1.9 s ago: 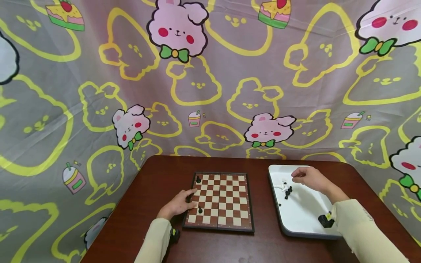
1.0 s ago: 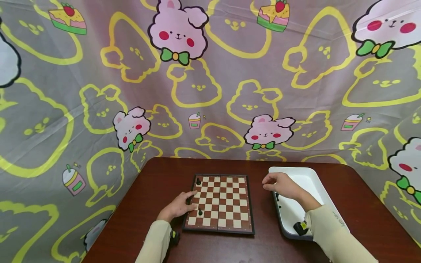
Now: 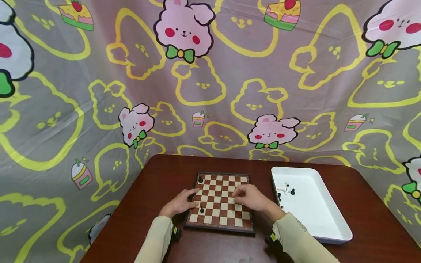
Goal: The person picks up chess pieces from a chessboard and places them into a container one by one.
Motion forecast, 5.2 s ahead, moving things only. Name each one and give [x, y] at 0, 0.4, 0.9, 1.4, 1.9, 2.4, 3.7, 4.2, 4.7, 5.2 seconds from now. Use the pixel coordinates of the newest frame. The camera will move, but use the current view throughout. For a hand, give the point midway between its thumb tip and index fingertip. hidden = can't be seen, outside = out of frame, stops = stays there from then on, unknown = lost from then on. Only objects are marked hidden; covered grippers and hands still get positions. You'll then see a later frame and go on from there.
black chess piece: [202, 210] [202, 210] [202, 210] [202, 210] [202, 210] [202, 208] [218, 199] [260, 180] [286, 175] [291, 178]
right hand: [233, 199] [216, 208] [209, 208] [205, 209] [203, 211] [201, 210] [217, 200] [260, 180] [285, 176] [292, 177]

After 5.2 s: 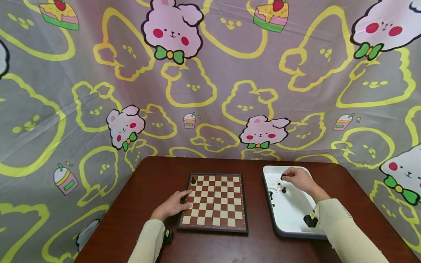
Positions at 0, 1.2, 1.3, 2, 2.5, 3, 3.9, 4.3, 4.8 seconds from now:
black chess piece: [193, 180] [193, 180] [193, 180] [193, 180] [193, 180] [193, 180] [192, 181] [198, 182] [216, 184]
right hand: [283, 177] [250, 173] [242, 174] [202, 182] [196, 184] [195, 182] [191, 181] [197, 185] [215, 185]

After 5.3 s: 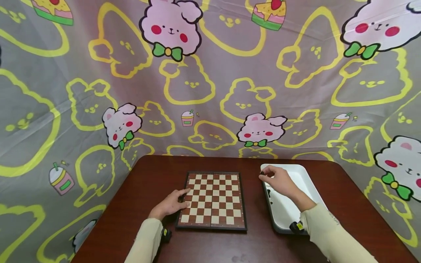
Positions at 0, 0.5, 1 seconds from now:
black chess piece: [262, 173] [291, 178] [290, 179]
right hand: [260, 176] [291, 176] [295, 179]

